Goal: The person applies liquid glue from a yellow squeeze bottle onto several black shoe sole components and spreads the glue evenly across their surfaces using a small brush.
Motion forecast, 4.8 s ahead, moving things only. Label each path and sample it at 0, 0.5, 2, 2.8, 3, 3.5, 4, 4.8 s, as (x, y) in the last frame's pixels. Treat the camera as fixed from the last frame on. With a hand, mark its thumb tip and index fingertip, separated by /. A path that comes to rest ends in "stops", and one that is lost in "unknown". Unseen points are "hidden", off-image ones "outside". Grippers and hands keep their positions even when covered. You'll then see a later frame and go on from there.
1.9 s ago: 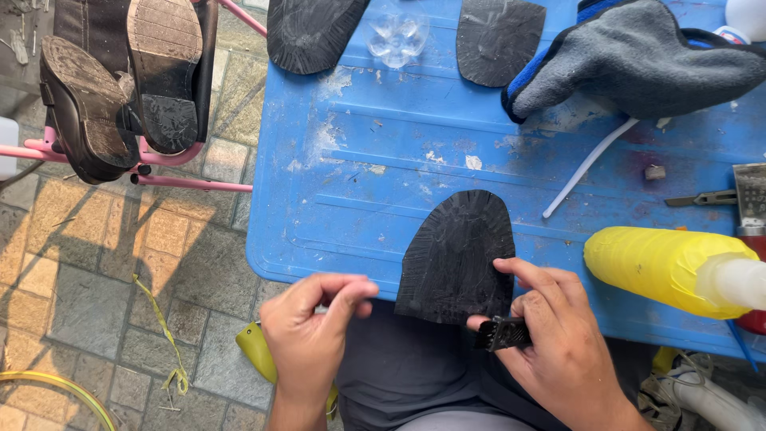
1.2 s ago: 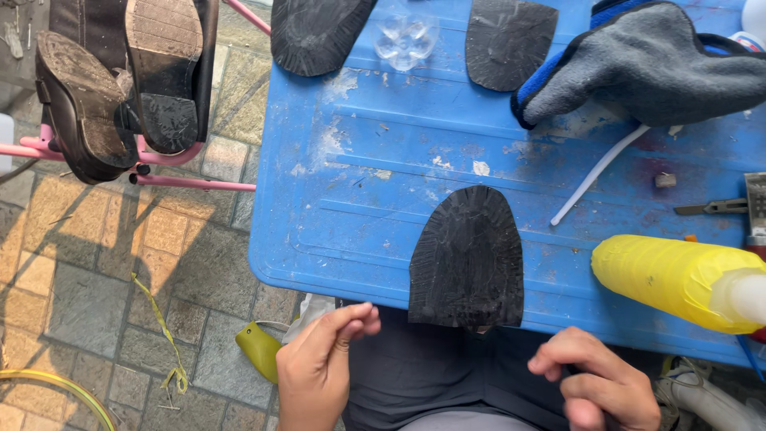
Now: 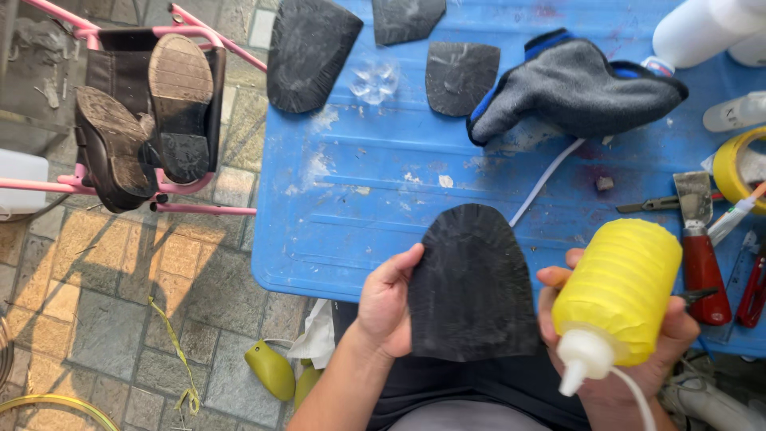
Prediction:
black rubber half sole: (472, 285) (460, 245) (450, 214) (454, 217) (459, 235) (470, 257) (466, 251) (457, 238)
yellow squeeze glue bottle: (615, 293) (582, 260) (510, 230) (513, 215) (519, 199) (534, 165) (578, 135) (639, 116)
black glue brush: (694, 296) (655, 281) (572, 293) (576, 277) (582, 262) (599, 224) (649, 196) (707, 178)
left hand: (418, 248)/(465, 246) (378, 216)/(460, 193) (383, 210)/(463, 214) (384, 213)/(472, 200) (384, 212)/(485, 198) (381, 215)/(489, 200) (373, 216)/(492, 201) (359, 211)/(482, 189)
right hand: (691, 305)/(595, 261) (641, 270)/(573, 224) (478, 295)/(495, 202) (480, 260)/(505, 204) (487, 243)/(510, 193) (500, 211)/(539, 135) (546, 177)/(594, 119) (605, 156)/(664, 97)

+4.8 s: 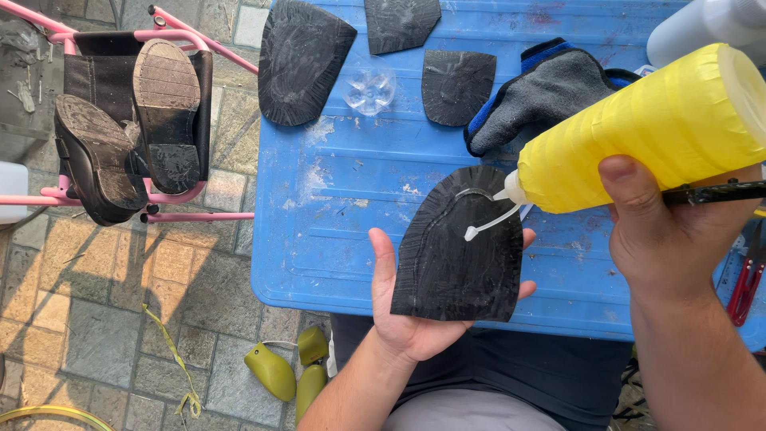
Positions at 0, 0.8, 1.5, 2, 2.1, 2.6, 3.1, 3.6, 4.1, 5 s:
black rubber half sole: (461, 248) (449, 224) (460, 224) (460, 233) (453, 232) (402, 244) (360, 260) (371, 280) (403, 306) (411, 307)
yellow squeeze glue bottle: (640, 132) (637, 196) (586, 237) (580, 189) (589, 185) (585, 237) (502, 184) stops
black glue brush: (706, 194) (709, 254) (674, 299) (645, 227) (651, 217) (565, 312) (500, 239) (540, 299) (568, 292) (541, 324)
left hand: (364, 226)/(485, 200) (356, 214)/(471, 184) (373, 215)/(484, 194) (376, 223)/(479, 198) (368, 222)/(474, 196) (322, 235)/(412, 194) (280, 263)/(360, 213) (287, 279)/(377, 227) (318, 305)/(416, 249) (334, 305)/(420, 257)
right hand: (608, 171)/(664, 114) (614, 222)/(654, 184) (567, 265)/(600, 207) (608, 216)/(570, 177) (653, 193)/(571, 176) (604, 222)/(535, 226) (525, 182)/(447, 196) (528, 333)/(525, 294) (584, 295)/(589, 279) (543, 324)/(564, 302)

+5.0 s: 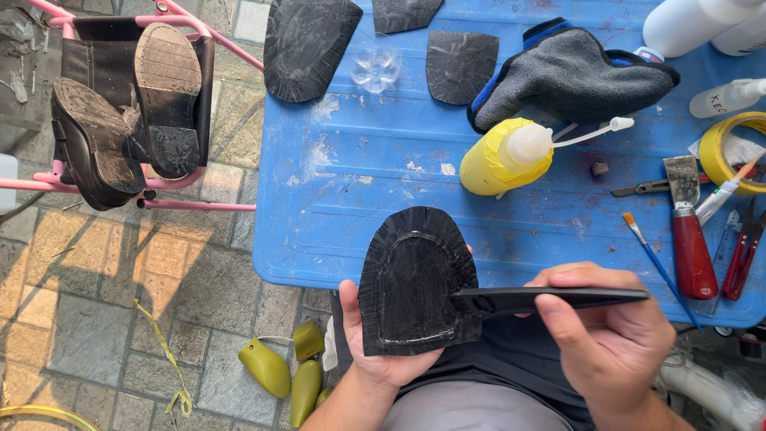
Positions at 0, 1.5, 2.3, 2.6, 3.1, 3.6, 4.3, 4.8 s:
black rubber half sole: (416, 284) (386, 247) (381, 234) (395, 237) (405, 228) (416, 226) (445, 237) (428, 249)
black glue brush: (545, 299) (534, 309) (532, 331) (494, 322) (468, 325) (440, 326) (545, 321) (422, 318)
left hand: (340, 280)/(425, 236) (306, 266)/(364, 221) (304, 258)/(359, 214) (313, 263)/(379, 217) (316, 258)/(391, 212) (328, 259)/(419, 215) (344, 251)/(452, 241) (322, 269)/(448, 258)
right hand: (546, 299)/(567, 276) (543, 311)/(564, 306) (541, 360)/(535, 336) (525, 371)/(511, 338) (505, 376)/(495, 348) (465, 372)/(457, 355) (516, 334)/(527, 298) (424, 340)/(408, 307)

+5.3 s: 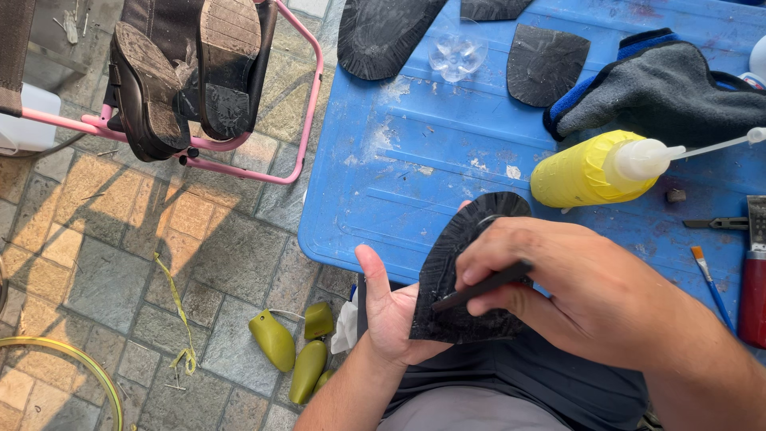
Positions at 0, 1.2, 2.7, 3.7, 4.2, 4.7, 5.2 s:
black rubber half sole: (467, 269) (459, 282) (441, 274) (447, 271) (449, 261) (442, 254) (446, 251)
black glue brush: (482, 287) (546, 219) (630, 214) (506, 273) (519, 341) (500, 312) (507, 347)
left hand: (356, 256)/(486, 260) (334, 255)/(453, 222) (308, 280)/(395, 214) (313, 283)/(405, 213) (313, 274)/(409, 203) (310, 272)/(398, 197) (310, 273)/(409, 199)
right hand: (479, 308)/(470, 279) (522, 235)/(544, 200) (583, 212)/(642, 183) (510, 293)/(520, 274) (507, 355)/(507, 319) (514, 343)/(521, 320) (520, 374)/(521, 348)

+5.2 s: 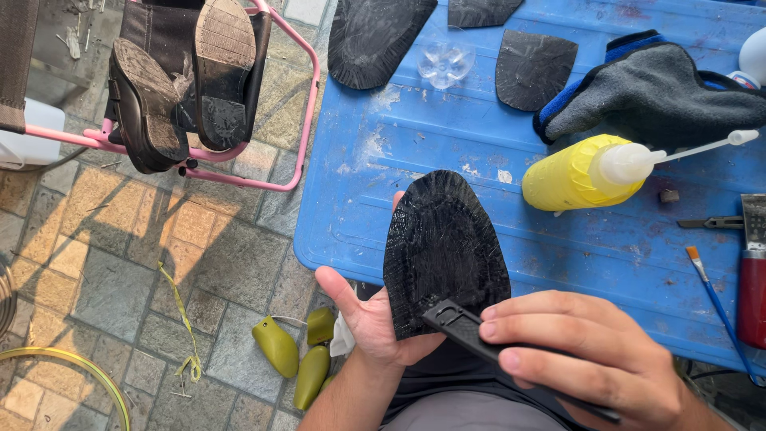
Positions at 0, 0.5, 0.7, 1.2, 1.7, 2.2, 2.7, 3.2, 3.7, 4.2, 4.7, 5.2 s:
black rubber half sole: (443, 255) (442, 253) (446, 254) (445, 255) (436, 252) (421, 227) (398, 215) stops
black glue brush: (503, 352) (535, 288) (523, 309) (542, 296) (611, 354) (526, 315) (522, 310) (661, 220) outside hidden hidden hidden
grey and blue cloth: (650, 98) (650, 98) (650, 98) (650, 98) (650, 98) (650, 98) (650, 98) (695, 84) (725, 113) outside (585, 421) (534, 397)
left hand: (307, 278)/(406, 203) (307, 286)/(399, 202) (309, 284)/(402, 203) (310, 278)/(404, 202) (307, 265)/(422, 213) (289, 202)/(401, 201) (141, 249)/(276, 178) (268, 306)/(335, 199) (240, 356)/(299, 230) (383, 422)/(467, 310) outside/(613, 340) outside/(447, 374)
right hand: (517, 379)/(516, 353) (537, 299)/(552, 276) (524, 309)/(531, 281) (547, 310)/(556, 278) (619, 323)/(589, 312) (509, 291)/(466, 265) (481, 328)/(476, 288) (690, 126)/(723, 101) outside outside outside/(559, 417) outside

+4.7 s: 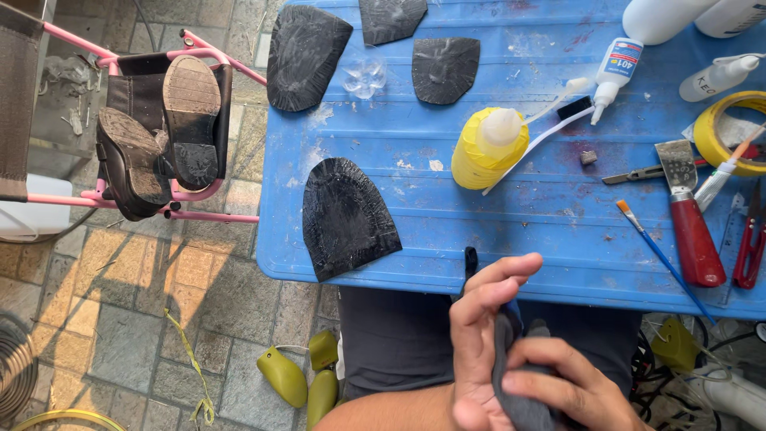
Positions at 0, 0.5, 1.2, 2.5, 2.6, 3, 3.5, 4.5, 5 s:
black rubber half sole: (347, 220) (347, 220) (349, 211) (320, 204) stops
black rubber half sole: (305, 56) (305, 56) (305, 56) (247, 36) (226, 47) (452, 286) (492, 286) (472, 279) (446, 299)
black glue brush: hidden hidden hidden (686, 222) (698, 262) (550, 326) (585, 306) (520, 336) (528, 310)
grey and blue cloth: (521, 371) (487, 363) (594, 202) (618, 163) stops
left hand: (451, 406)/(512, 283) (326, 401)/(371, 337) (367, 279)/(323, 153) (247, 53)/(209, 30) (224, 99)/(188, 69) (409, 295)/(403, 251) (467, 282)/(464, 248) (448, 267)/(448, 231) (352, 283)/(415, 227)
right hand: (538, 426)/(515, 380) (527, 430)/(503, 421) (564, 236)/(591, 167) (612, 216)/(648, 157) (605, 244)/(623, 192) (498, 353)/(493, 307) (541, 316)/(534, 264) (483, 307)/(498, 270) (484, 310)/(484, 283)

